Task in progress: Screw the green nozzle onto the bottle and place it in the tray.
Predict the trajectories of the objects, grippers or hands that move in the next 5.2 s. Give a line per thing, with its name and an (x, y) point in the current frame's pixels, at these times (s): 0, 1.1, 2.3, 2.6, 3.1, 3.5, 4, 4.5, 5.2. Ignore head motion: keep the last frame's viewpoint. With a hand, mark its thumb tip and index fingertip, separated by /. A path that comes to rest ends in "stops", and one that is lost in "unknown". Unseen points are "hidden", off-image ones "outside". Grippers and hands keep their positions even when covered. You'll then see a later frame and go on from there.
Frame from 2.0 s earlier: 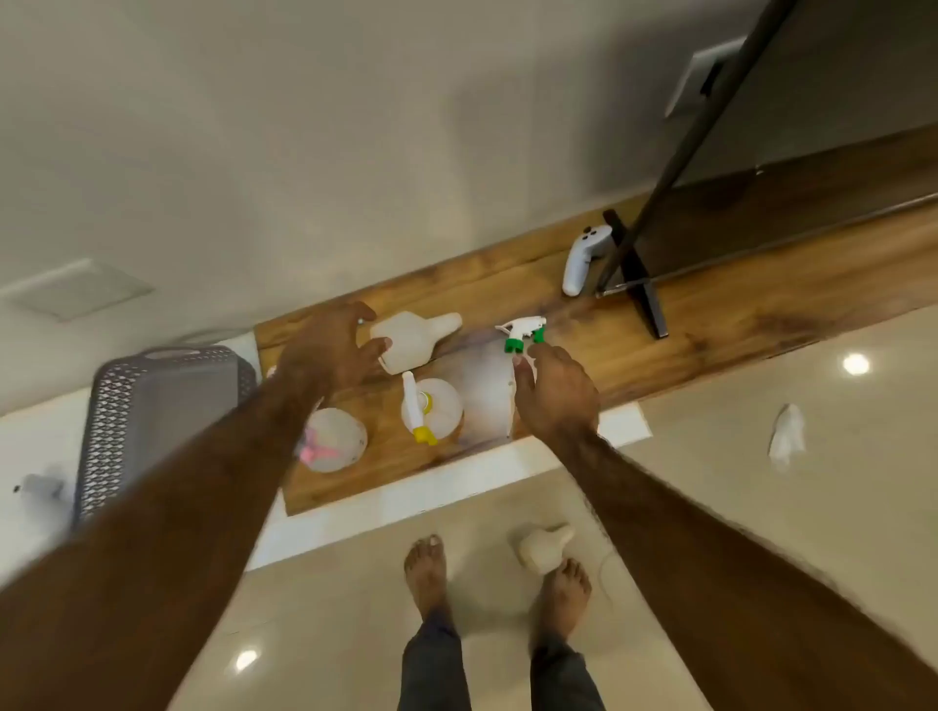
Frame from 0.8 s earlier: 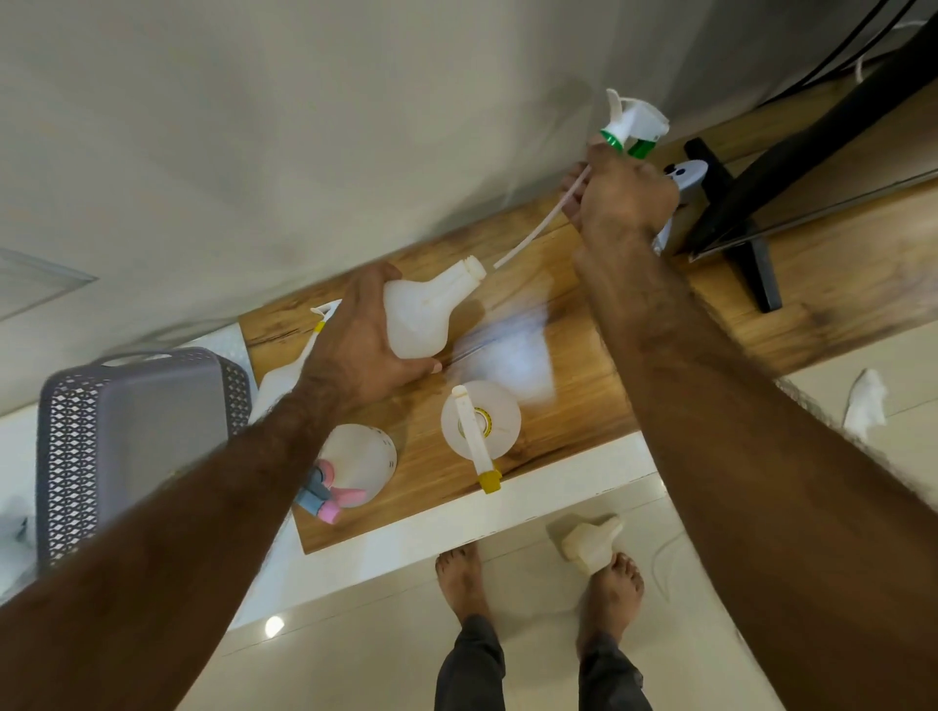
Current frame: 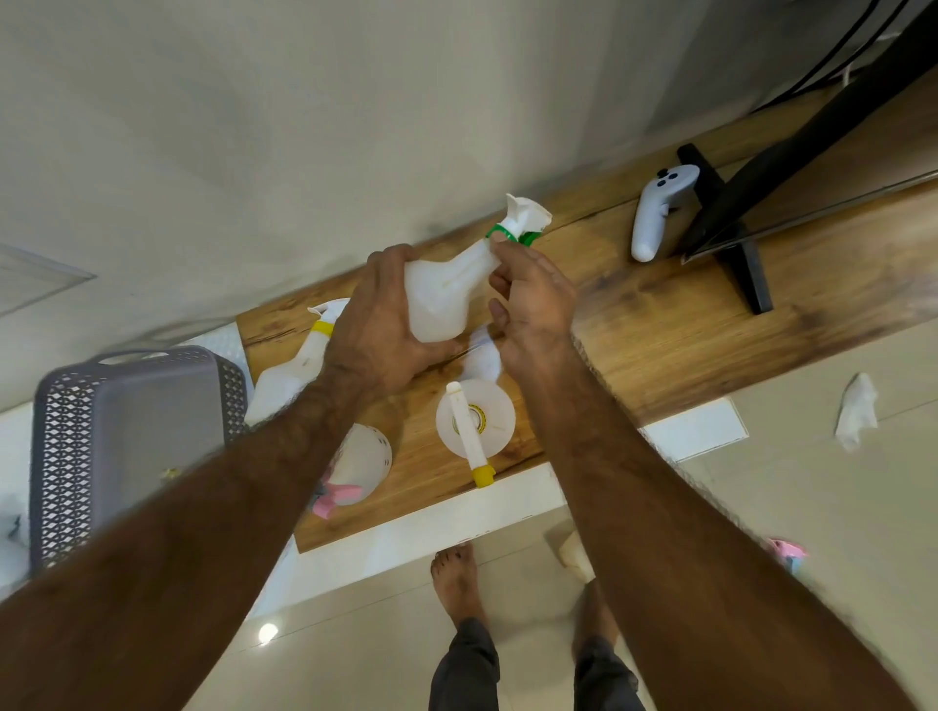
translucent white plastic bottle: (441, 293) (483, 268) (465, 279) (465, 281) (471, 278) (420, 296) outside (74, 436) (73, 418)
green and white spray nozzle: (522, 220) (588, 185) (590, 216) (590, 223) (587, 222) (518, 188) outside (22, 391) (20, 394)
left hand: (463, 350)/(412, 260) (501, 319)/(447, 214) (426, 236)/(461, 280) (422, 226)/(437, 271) (445, 247)/(461, 278) (420, 317)/(385, 283) outside (58, 439)/(60, 399) (75, 418)/(55, 389)
right hand: (486, 243)/(495, 243) (528, 214)/(537, 216) (542, 229)/(550, 231) (541, 236)/(547, 238) (544, 234)/(546, 239) (475, 216)/(474, 221) outside (83, 441)/(89, 403) (77, 430)/(105, 390)

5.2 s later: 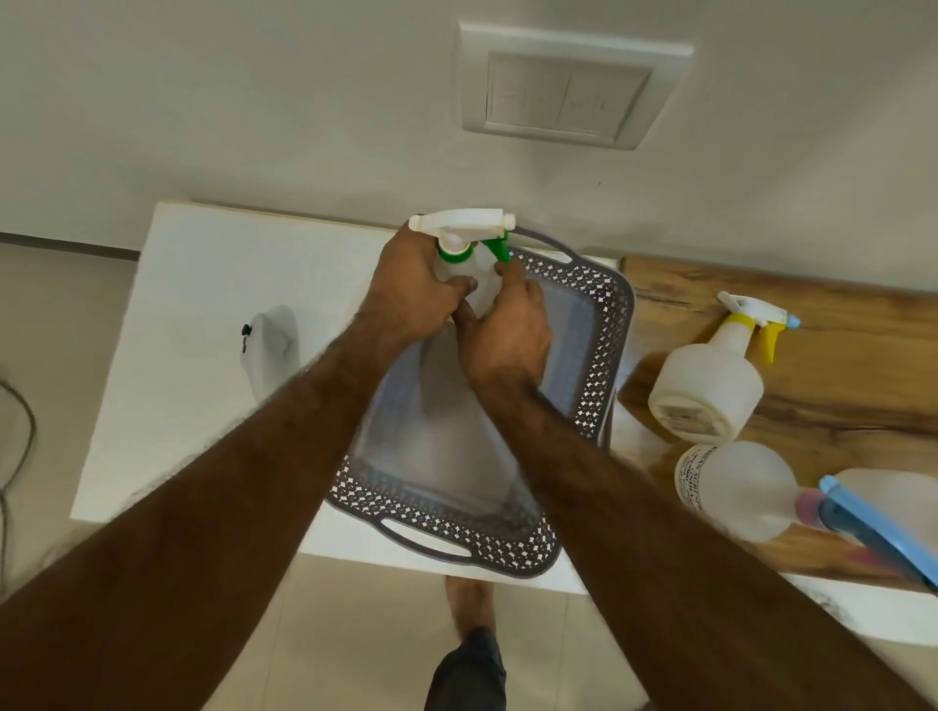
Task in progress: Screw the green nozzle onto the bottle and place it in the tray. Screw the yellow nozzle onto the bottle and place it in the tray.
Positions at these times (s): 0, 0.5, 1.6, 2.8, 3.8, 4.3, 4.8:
translucent off-white plastic bottle: (709, 639) (709, 639) (709, 639) (718, 659) (736, 675) (720, 669) (727, 668)
white spray nozzle with yellow collar: hidden (826, 671) (826, 671) (869, 699) (833, 676) (811, 645) (812, 656)
left hand: (471, 282)/(450, 236) (485, 358)/(457, 305) (762, 692)/(732, 620) (710, 697)/(708, 631) (723, 707)/(730, 643) (715, 704)/(709, 636) (728, 709)/(711, 633)
right hand: (458, 295)/(497, 266) (515, 380)/(537, 340) outside (828, 690)/(819, 692) (796, 686)/(785, 682) (838, 666)/(844, 669) (801, 650)/(803, 658)

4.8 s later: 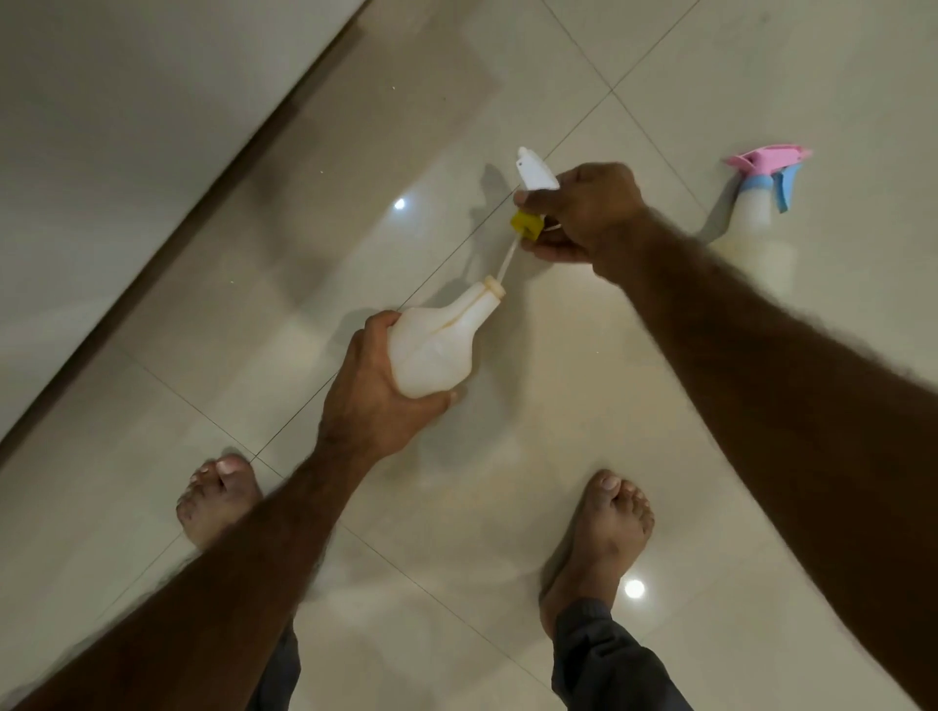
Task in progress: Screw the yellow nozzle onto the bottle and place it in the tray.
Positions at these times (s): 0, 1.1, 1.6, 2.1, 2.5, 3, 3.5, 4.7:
translucent off-white plastic bottle: (437, 344) (461, 378) (458, 361) (462, 355) (452, 364) (454, 357) (468, 360) outside
white spray nozzle with yellow collar: (535, 188) (564, 263) (578, 279) (583, 290) (577, 295) (578, 298) (590, 300) hidden
left hand: (462, 400)/(402, 318) (463, 433)/(449, 357) (492, 396)/(451, 334) (427, 320)/(436, 316) (400, 324)/(435, 339) (405, 317)/(459, 373) (416, 334)/(437, 329) outside/(285, 494)
right hand: (517, 198)/(540, 203) (545, 298)/(530, 293) (543, 296)/(544, 300) (546, 299)/(552, 310) (539, 313)/(545, 320) (544, 309)/(548, 315) (552, 310)/(554, 316) unknown

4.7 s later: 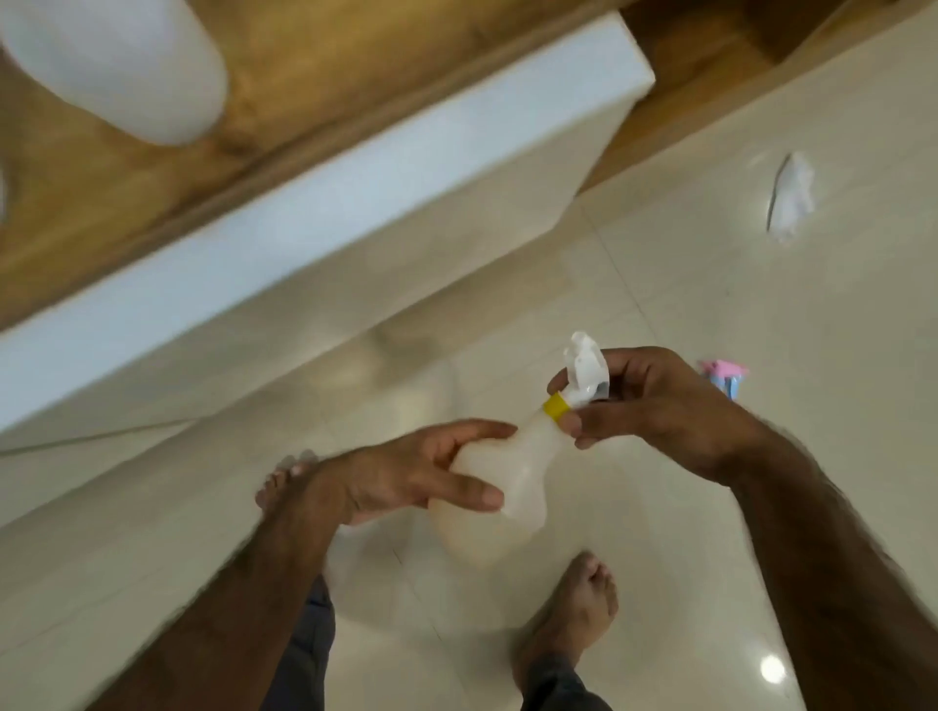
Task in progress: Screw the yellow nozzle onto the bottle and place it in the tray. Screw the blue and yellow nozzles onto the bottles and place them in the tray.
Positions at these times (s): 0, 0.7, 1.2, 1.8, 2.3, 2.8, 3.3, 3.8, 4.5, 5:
translucent off-white plastic bottle: (495, 495) hidden outside outside outside stops
white spray nozzle with yellow collar: (582, 375) hidden hidden outside outside stops

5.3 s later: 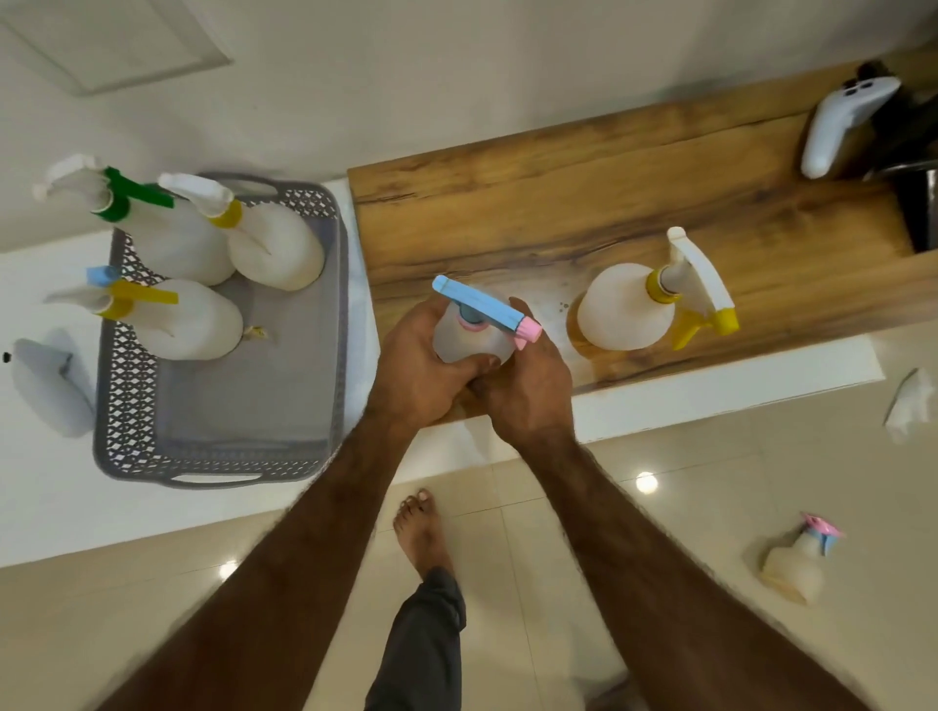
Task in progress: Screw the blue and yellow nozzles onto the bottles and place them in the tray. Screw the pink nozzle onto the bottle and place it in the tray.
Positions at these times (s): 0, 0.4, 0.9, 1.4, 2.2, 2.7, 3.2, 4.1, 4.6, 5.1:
spray bottle with blue head and pink tip: (473, 336) (360, 332) (176, 415) (197, 399) stops
spray bottle with yellow tip and yellow trigger: (629, 305) (629, 305) (629, 305) (629, 305) (629, 305) (617, 301) (360, 273) (284, 318) stops
left hand: (496, 358)/(455, 293) (385, 357)/(325, 286) (188, 432)/(134, 393) (197, 419)/(170, 394) (579, 390)/(543, 324) (631, 340)/(610, 257) (381, 304)/(318, 228) (291, 324)/(240, 304) (345, 375)/(296, 351) (908, 544)/(889, 512)
right hand: (467, 365)/(503, 308) (355, 377)/(391, 295) (166, 459)/(175, 390) (185, 438)/(193, 371) (605, 395)/(650, 370) (607, 341)/(647, 302) (345, 323)/(387, 231) (292, 347)/(306, 283) (370, 369)/(400, 301) (892, 556)/(908, 521)

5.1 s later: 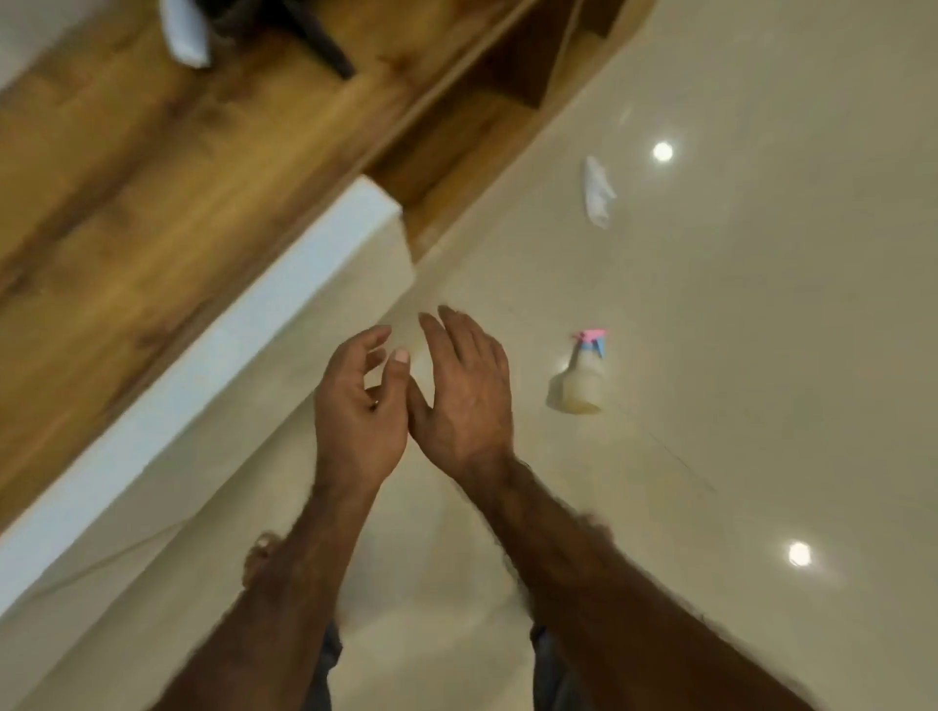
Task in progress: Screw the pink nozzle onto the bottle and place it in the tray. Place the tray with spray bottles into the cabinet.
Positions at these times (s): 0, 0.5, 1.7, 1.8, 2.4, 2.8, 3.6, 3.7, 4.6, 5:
spray bottle with pink head and blue trigger: (583, 381) (583, 381) (377, 311) (256, 310) outside outside outside outside outside outside
left hand: (414, 350)/(406, 330) (593, 381)/(566, 376) (363, 338)/(340, 276) (218, 352)/(196, 283) outside outside outside outside outside outside
right hand: (421, 368)/(443, 322) (615, 388)/(629, 385) (371, 367)/(411, 279) (214, 389)/(274, 271) outside outside outside outside outside outside

